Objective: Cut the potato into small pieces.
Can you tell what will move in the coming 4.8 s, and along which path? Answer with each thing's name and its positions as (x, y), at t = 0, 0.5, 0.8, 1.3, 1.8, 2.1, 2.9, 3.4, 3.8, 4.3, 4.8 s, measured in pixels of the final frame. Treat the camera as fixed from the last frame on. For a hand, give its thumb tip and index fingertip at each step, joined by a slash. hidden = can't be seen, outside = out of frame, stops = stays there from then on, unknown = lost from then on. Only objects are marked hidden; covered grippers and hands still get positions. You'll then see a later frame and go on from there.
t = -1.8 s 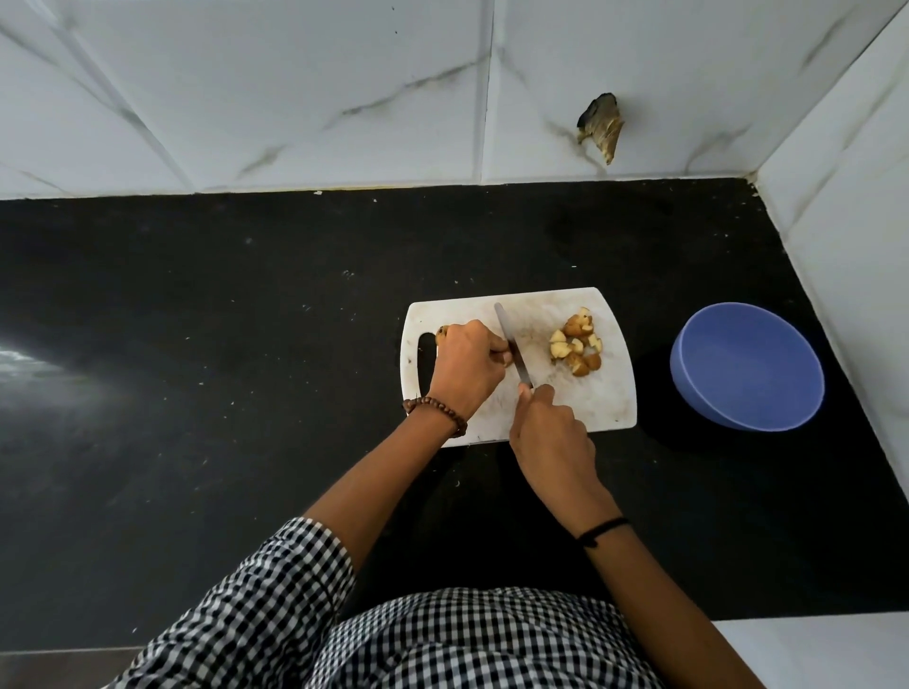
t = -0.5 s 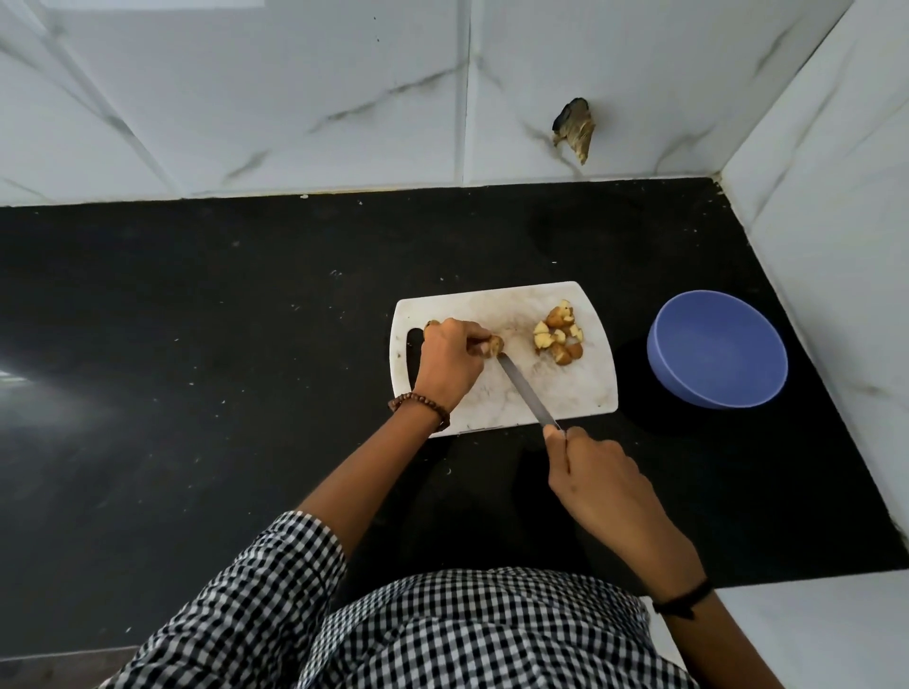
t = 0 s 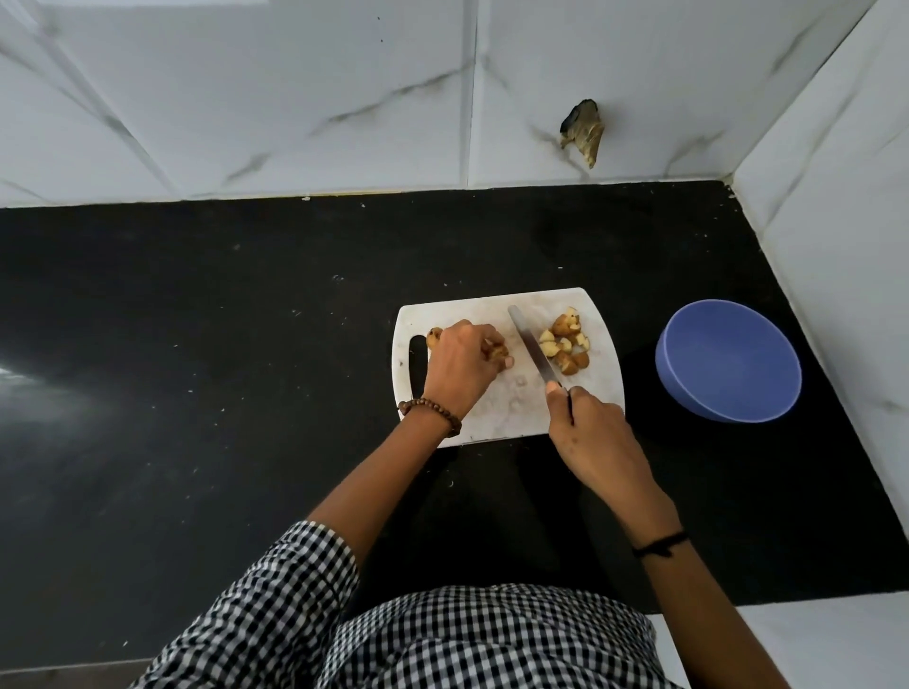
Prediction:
black-handled knife: (541, 362) (534, 317) (534, 304) (530, 301) (532, 310) (541, 307) (529, 371) (524, 367) (520, 375) (548, 401) (545, 372)
small potato chunk: (497, 352) (488, 351) (491, 350) (480, 352) (508, 360) (513, 361) (510, 361) (510, 360) (509, 361) (501, 359) (492, 364)
left hand: (511, 361)/(504, 344) (496, 363)/(495, 344) (493, 362)/(494, 343) (501, 365)/(494, 332) (508, 358)/(507, 347) (516, 356)/(510, 347) (502, 358)/(508, 351) (504, 358)/(511, 348) (499, 361)/(507, 354) (504, 364)/(506, 350) (493, 368)/(494, 357)
right hand: (549, 380)/(555, 420) (506, 359)/(526, 357) (502, 350)/(520, 347) (514, 348)/(533, 337) (519, 361)/(535, 346) (528, 357)/(542, 341) (533, 400)/(533, 419) (526, 399)/(531, 413) (521, 405)/(531, 414) (558, 438)/(560, 453) (557, 394)/(547, 431)

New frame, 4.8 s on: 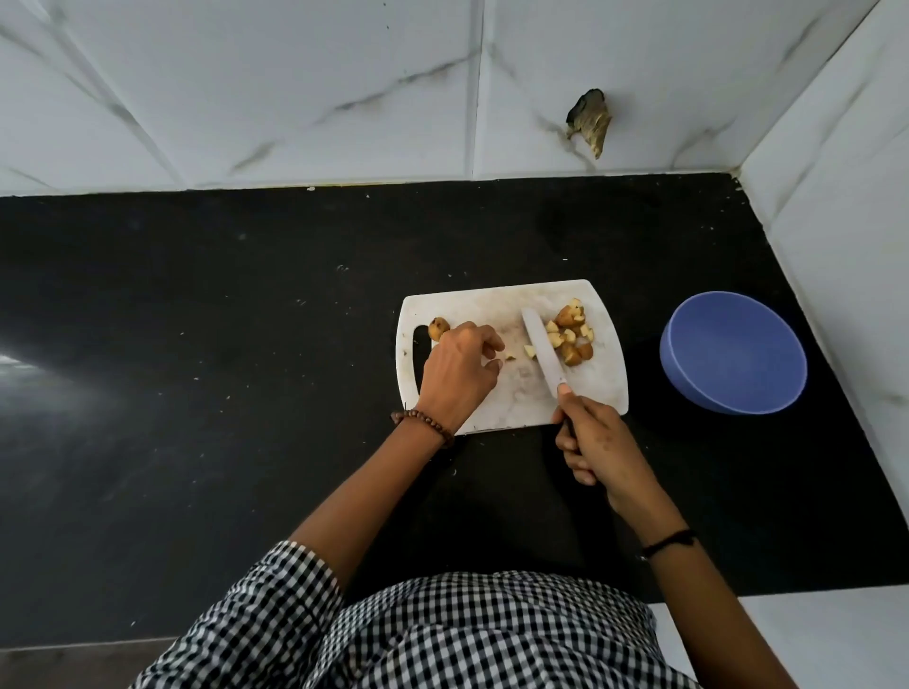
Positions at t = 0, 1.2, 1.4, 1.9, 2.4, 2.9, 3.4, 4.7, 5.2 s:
black-handled knife: (548, 362) (548, 285) (525, 304) (535, 297) (472, 287) (516, 301) (516, 335) (512, 355) (506, 358)
small potato chunk: (496, 354) (537, 347) (534, 349) (545, 345) hidden hidden hidden hidden hidden
round brown potato piece: (439, 328) (439, 328) (439, 328) (439, 328) (437, 329) (489, 342) (492, 353) stops
left hand: (497, 359)/(497, 347) (517, 358)/(532, 332) (509, 362)/(512, 333) (516, 355)/(523, 324) (450, 332)/(430, 313) (492, 349)/(496, 323) (493, 360)/(486, 336) (499, 352)/(491, 342) (495, 353)/(491, 347)
right hand: (560, 384)/(550, 421) (532, 354)/(547, 322) (522, 361)/(535, 347) (538, 353)/(545, 337) (470, 334)/(480, 329) (495, 348)/(515, 339) (510, 359)/(517, 375) (513, 384)/(515, 405) (508, 384)/(514, 400)

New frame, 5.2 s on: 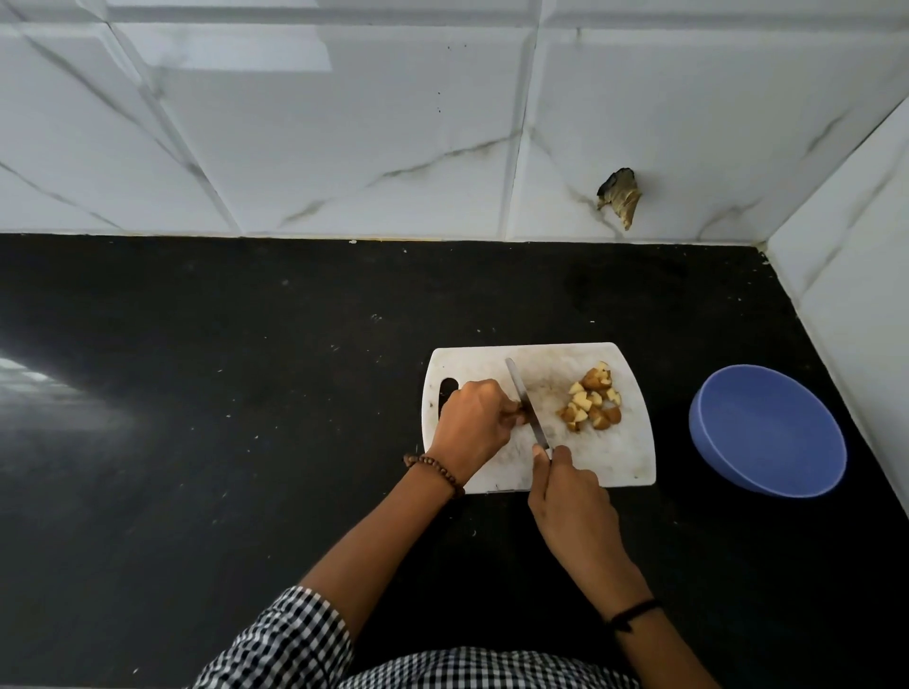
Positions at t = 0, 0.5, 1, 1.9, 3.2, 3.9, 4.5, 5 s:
black-handled knife: (533, 418) (525, 408) (531, 426) (569, 471) (544, 356) (548, 354) (537, 401) (537, 402)
left hand: (521, 412)/(517, 404) (520, 411)/(514, 406) (520, 414)/(517, 405) (521, 415)/(521, 403) (503, 427)/(510, 395) (518, 417)/(512, 385) (525, 407)/(518, 388) (524, 412)/(521, 381)
right hand: (534, 445)/(539, 461) (522, 432)/(532, 452) (532, 460)/(544, 473) (578, 493)/(594, 532) (507, 425)/(548, 397) (532, 412)/(550, 388) (539, 425)/(540, 450) (537, 428)/(540, 446)

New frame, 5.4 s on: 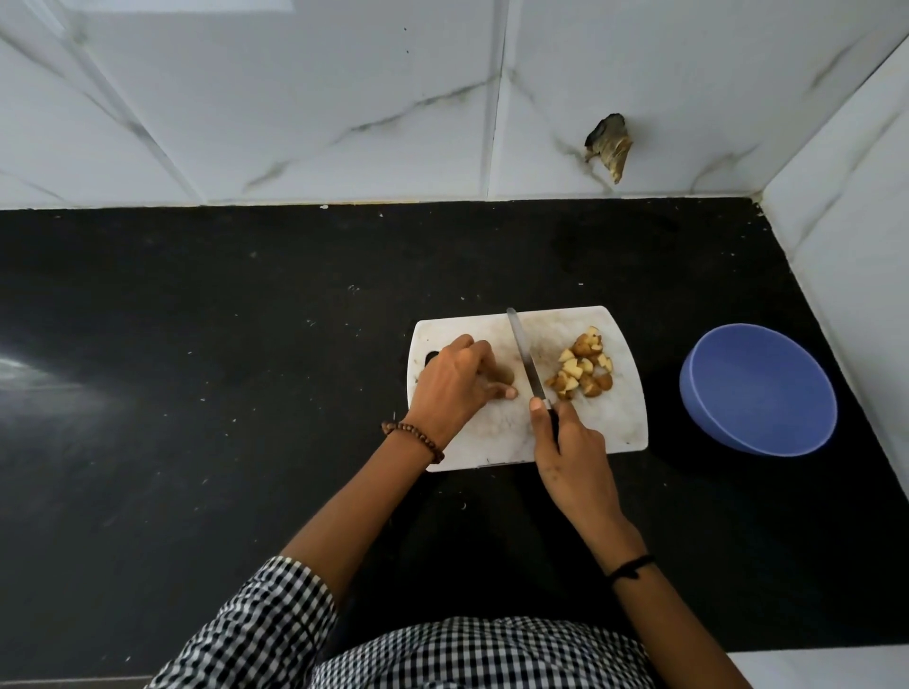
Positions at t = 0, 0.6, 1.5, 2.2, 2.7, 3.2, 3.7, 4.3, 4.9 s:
black-handled knife: (533, 374) (529, 368) (509, 320) (528, 374) (521, 378) (516, 367) (512, 364) (541, 422) (564, 404)
round brown potato piece: (503, 378) (502, 366) (462, 346) (462, 348) (462, 348) (462, 348) (462, 348) (462, 348) hidden
left hand: (513, 391)/(490, 369) (513, 379)/(508, 356) (480, 366)/(466, 335) (513, 379)/(503, 371) (506, 381)/(500, 378) (501, 380)/(500, 377) (500, 380)/(503, 376) (505, 377)/(503, 367) (501, 388)/(502, 358)
right hand: (532, 398)/(534, 414) (530, 393)/(531, 411) (498, 365)/(522, 356) (535, 404)/(537, 427) (524, 412)/(536, 415) (523, 398)/(537, 409) (513, 390)/(527, 395) (548, 451)/(562, 460) (575, 423)/(592, 463)

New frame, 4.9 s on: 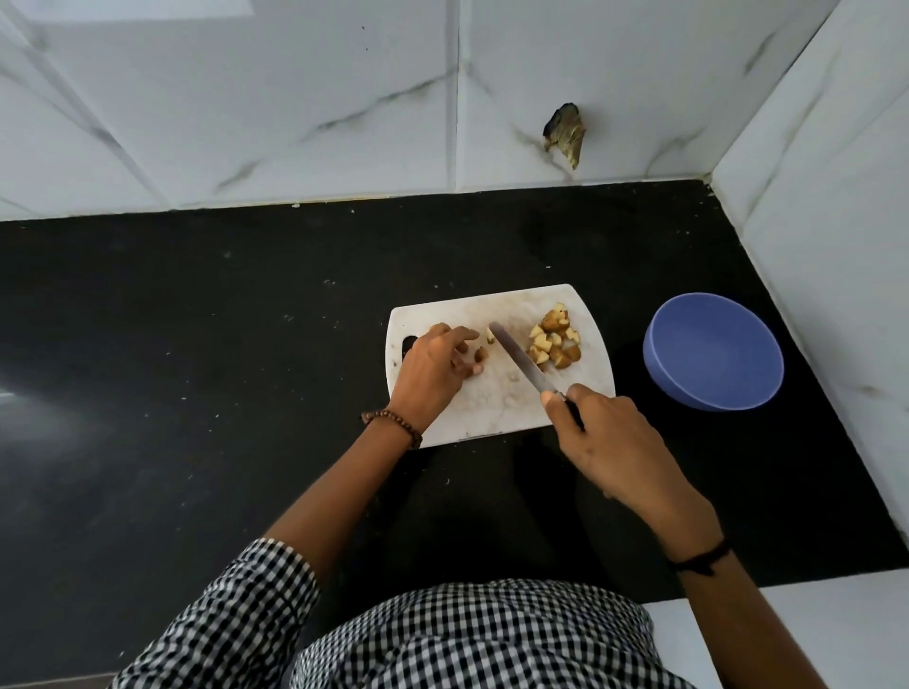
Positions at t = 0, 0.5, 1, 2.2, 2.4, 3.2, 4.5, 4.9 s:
black-handled knife: (533, 372) (528, 350) (528, 341) (510, 340) (509, 341) (503, 333) (504, 356) (490, 348)
cut potato half: (480, 354) (481, 332) hidden hidden hidden hidden hidden hidden
left hand: (477, 368)/(476, 339) (485, 333)/(480, 318) (486, 335)/(487, 331) (497, 335)/(498, 334) (497, 334)/(499, 333) (492, 335)/(497, 331) (458, 337)/(473, 324) (443, 329)/(448, 299)
right hand: (543, 389)/(562, 426) (537, 366)/(545, 399) (535, 361)/(539, 392) (516, 364)/(526, 380) (511, 367)/(527, 373) (508, 361)/(520, 360) (510, 375)/(525, 390) (501, 369)/(518, 384)

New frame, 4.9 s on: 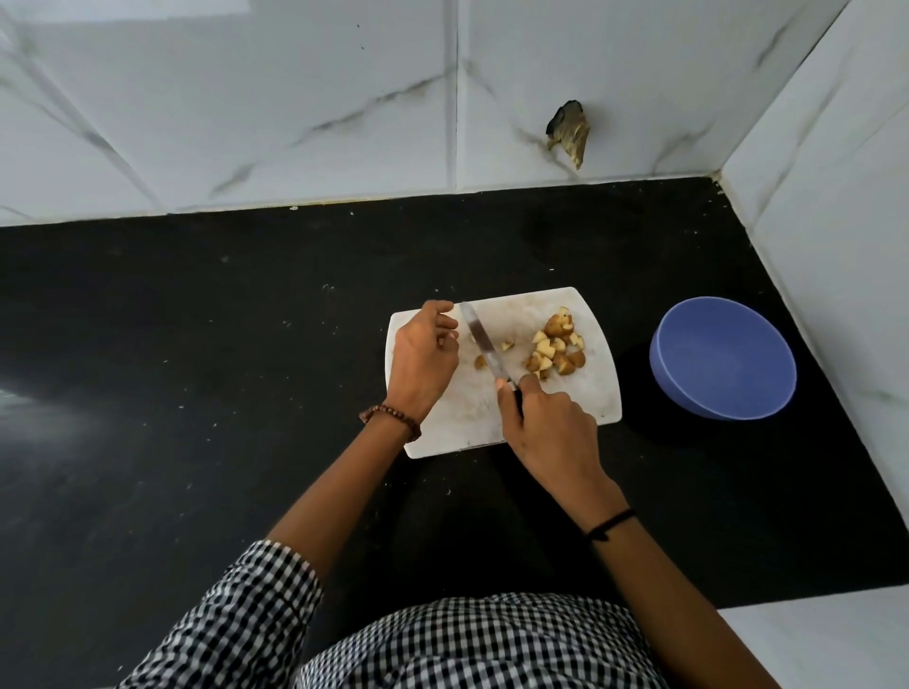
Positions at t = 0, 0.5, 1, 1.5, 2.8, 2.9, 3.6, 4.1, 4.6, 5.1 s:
black-handled knife: (491, 355) (513, 358) (500, 366) (539, 367) (493, 363) (492, 361) (502, 400) (521, 420) (516, 345) (523, 343)
left hand: (443, 335)/(448, 304) (488, 353)/(477, 338) (487, 372)/(481, 363) (491, 365)/(486, 355) (479, 363)/(477, 360) (479, 364)/(476, 361) (476, 363)/(474, 363) (475, 362)/(473, 362) (472, 367)/(481, 346) (499, 364)/(500, 355)
right hand: (503, 378)/(520, 392) (525, 380)/(542, 395) (512, 387)/(530, 402) (550, 396)/(566, 415) (498, 394)/(514, 388) (496, 393)/(511, 387) (513, 435)/(526, 431) (537, 450)/(553, 452) (508, 388)/(528, 389) (515, 377)/(528, 386)

